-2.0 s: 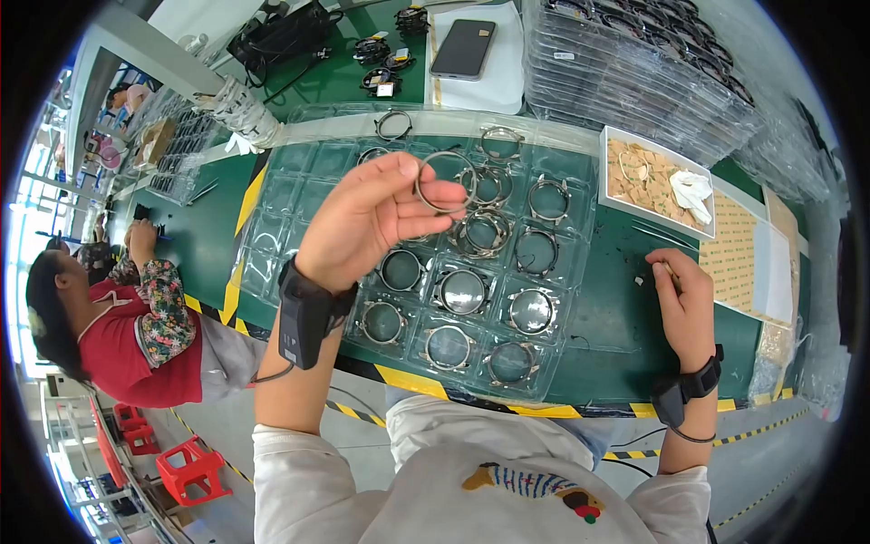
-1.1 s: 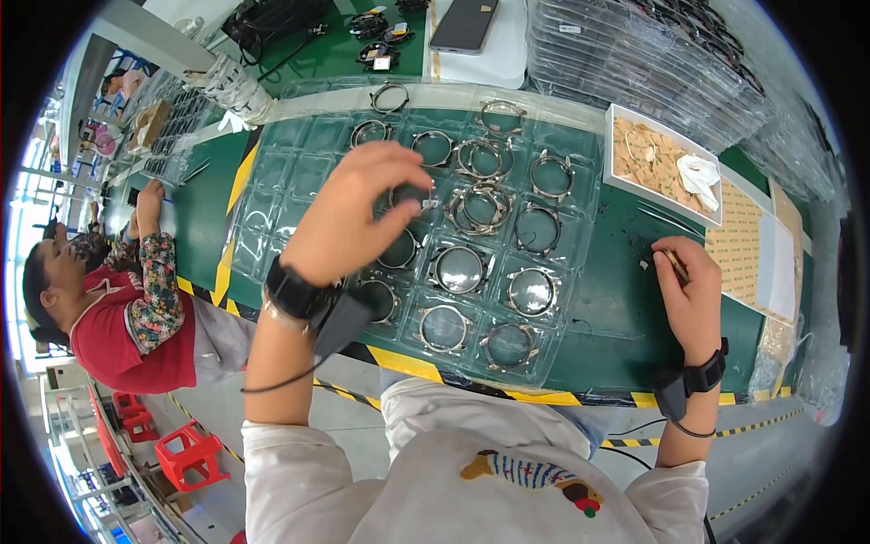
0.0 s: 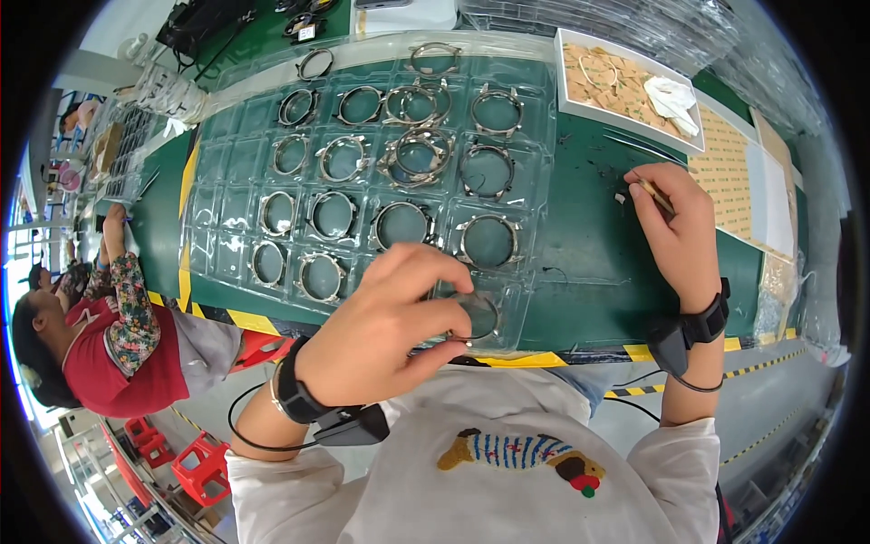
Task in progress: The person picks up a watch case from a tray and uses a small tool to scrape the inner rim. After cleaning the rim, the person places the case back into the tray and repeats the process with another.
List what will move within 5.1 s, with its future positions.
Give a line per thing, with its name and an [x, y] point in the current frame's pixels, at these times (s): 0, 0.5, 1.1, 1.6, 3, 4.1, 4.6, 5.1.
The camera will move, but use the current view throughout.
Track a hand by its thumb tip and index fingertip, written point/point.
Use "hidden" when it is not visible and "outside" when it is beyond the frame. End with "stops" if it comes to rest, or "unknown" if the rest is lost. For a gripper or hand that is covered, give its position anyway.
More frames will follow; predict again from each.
silver metal watch case: [472, 317] [581, 237] [585, 245] [581, 243] [590, 243] stops
small scraper blade with tan handle: [657, 197] [658, 183] [592, 250] [582, 254] [586, 261] [602, 245] [626, 225] [586, 256]
left hand: [449, 348]/[457, 331] [561, 276]/[592, 231] [551, 278]/[581, 207] [557, 267]/[581, 201] [557, 262]/[586, 210] [560, 257]/[591, 195] [552, 249]/[585, 208] [555, 260]/[584, 206]
right hand: [639, 186]/[633, 173] [654, 187]/[651, 175] [605, 260]/[600, 241] [596, 264]/[591, 245] [596, 264]/[591, 252] [587, 263]/[587, 235] [625, 248]/[614, 219] [600, 264]/[594, 249]

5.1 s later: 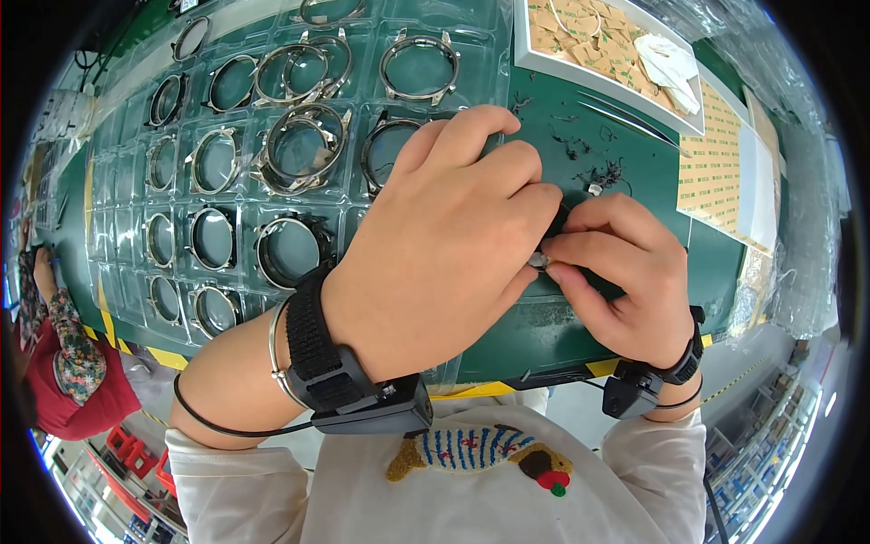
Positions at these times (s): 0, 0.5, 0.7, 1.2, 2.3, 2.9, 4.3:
right hand: [564, 269]/[557, 254] [552, 265]/[552, 250] [553, 265]/[553, 251] [553, 263]/[553, 247] stops

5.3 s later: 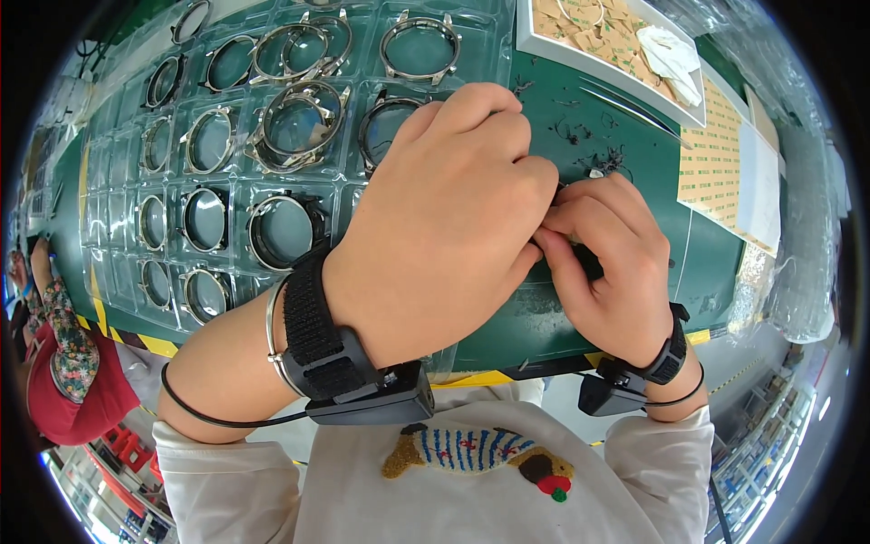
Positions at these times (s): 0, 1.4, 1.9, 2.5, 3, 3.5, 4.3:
right hand: [547, 236]/[549, 225] [548, 239]/[551, 230] [551, 243]/[555, 231] [555, 240]/[550, 229] [553, 236]/[550, 227] [548, 234]/[545, 225] [558, 220]/[558, 215]

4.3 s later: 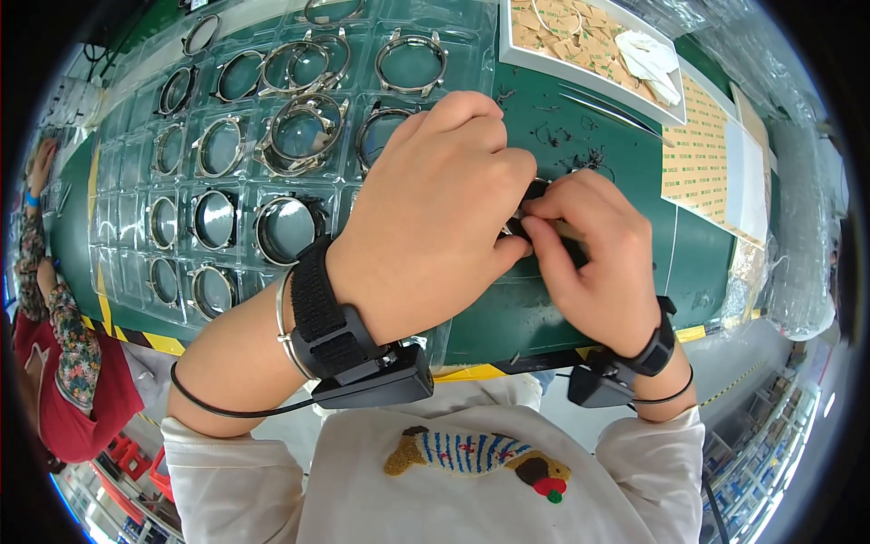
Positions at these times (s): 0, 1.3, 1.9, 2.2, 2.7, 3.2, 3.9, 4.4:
small scraper blade with tan handle: [523, 224] [575, 232] [632, 214] [594, 242] [588, 231] [665, 187] [672, 172] [536, 239]
left hand: [498, 231]/[515, 180] [493, 237]/[530, 175] [491, 238]/[531, 175] [488, 240]/[531, 179] [504, 243]/[538, 170] [502, 251]/[543, 169] stops
right hand: [543, 219]/[543, 213] [551, 233]/[545, 227] [598, 211]/[590, 190] [573, 238]/[557, 220] [565, 236]/[555, 224] [616, 175]/[623, 180] [632, 165]/[630, 140] [552, 249]/[537, 226]

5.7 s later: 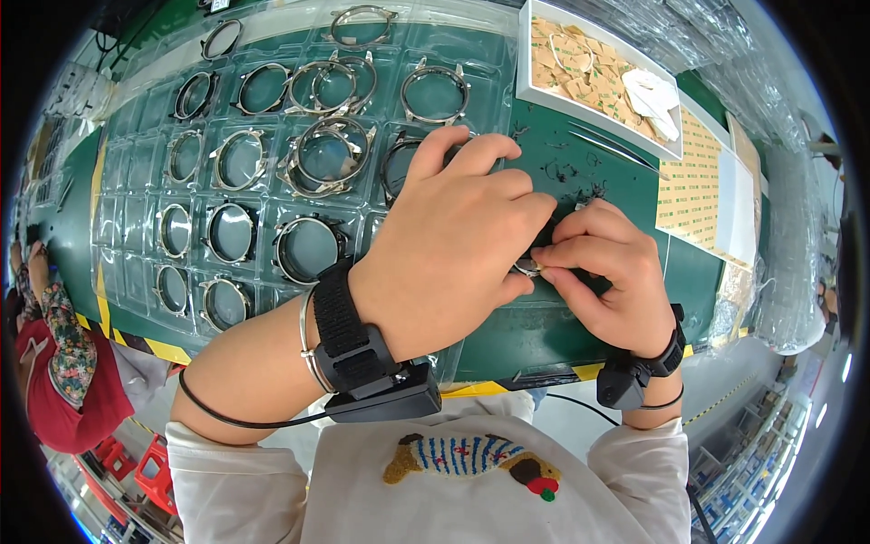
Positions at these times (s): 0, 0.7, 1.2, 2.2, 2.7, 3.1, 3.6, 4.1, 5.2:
silver metal watch case: [536, 249] [534, 247] [535, 247] [528, 252] [532, 255] [538, 248] [517, 244] [502, 230] hidden
small scraper blade with tan handle: [538, 265] [530, 257] [529, 255] [553, 261] [559, 260] [574, 260] hidden hidden [557, 271]
left hand: [513, 277]/[544, 209] [512, 274]/[541, 210] [511, 272]/[541, 207] [505, 267]/[516, 239] [509, 271]/[538, 223] [504, 272]/[538, 209] [501, 216]/[508, 201] [477, 187]/[475, 181] [503, 268]/[535, 216]
right hand: [552, 273]/[544, 262] [546, 263]/[541, 251] [540, 258]/[537, 248] [538, 279]/[531, 250] [542, 265]/[539, 253] [551, 261]/[567, 255] [510, 224]/[526, 215] [500, 216]/[520, 213] [536, 274]/[532, 258]

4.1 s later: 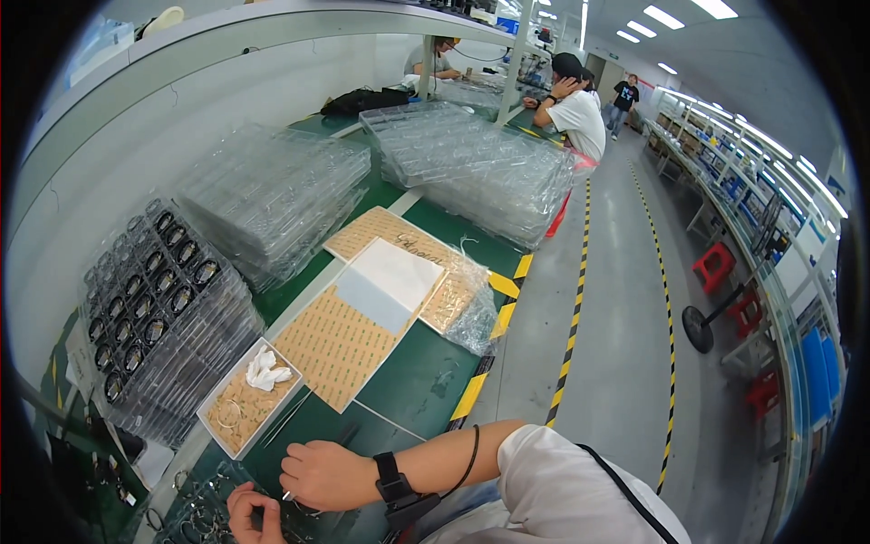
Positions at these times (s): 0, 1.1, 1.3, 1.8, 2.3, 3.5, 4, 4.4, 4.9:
silver metal watch case: [302, 502] hidden hidden [311, 511] [300, 513] [302, 508] [314, 498] [317, 487] [317, 491]
small scraper blade with tan handle: hidden [335, 489] [328, 485] hidden hidden [309, 496] [314, 480] [317, 426] [325, 451]
left hand: [273, 503]/[269, 501] [326, 510]/[298, 486] [324, 513]/[295, 488] [314, 521]/[287, 496] [309, 519]/[285, 490] [315, 519]/[288, 490] [329, 522]/[297, 495] [330, 512]/[299, 480] [334, 510]/[299, 484]
right hand: [300, 495]/[302, 486] [335, 497]/[323, 497] [331, 497]/[319, 495] [322, 514]/[320, 505] [319, 511]/[321, 503] [316, 507]/[321, 497] [316, 501]/[317, 491] [314, 441]/[318, 440] [321, 457]/[318, 458]

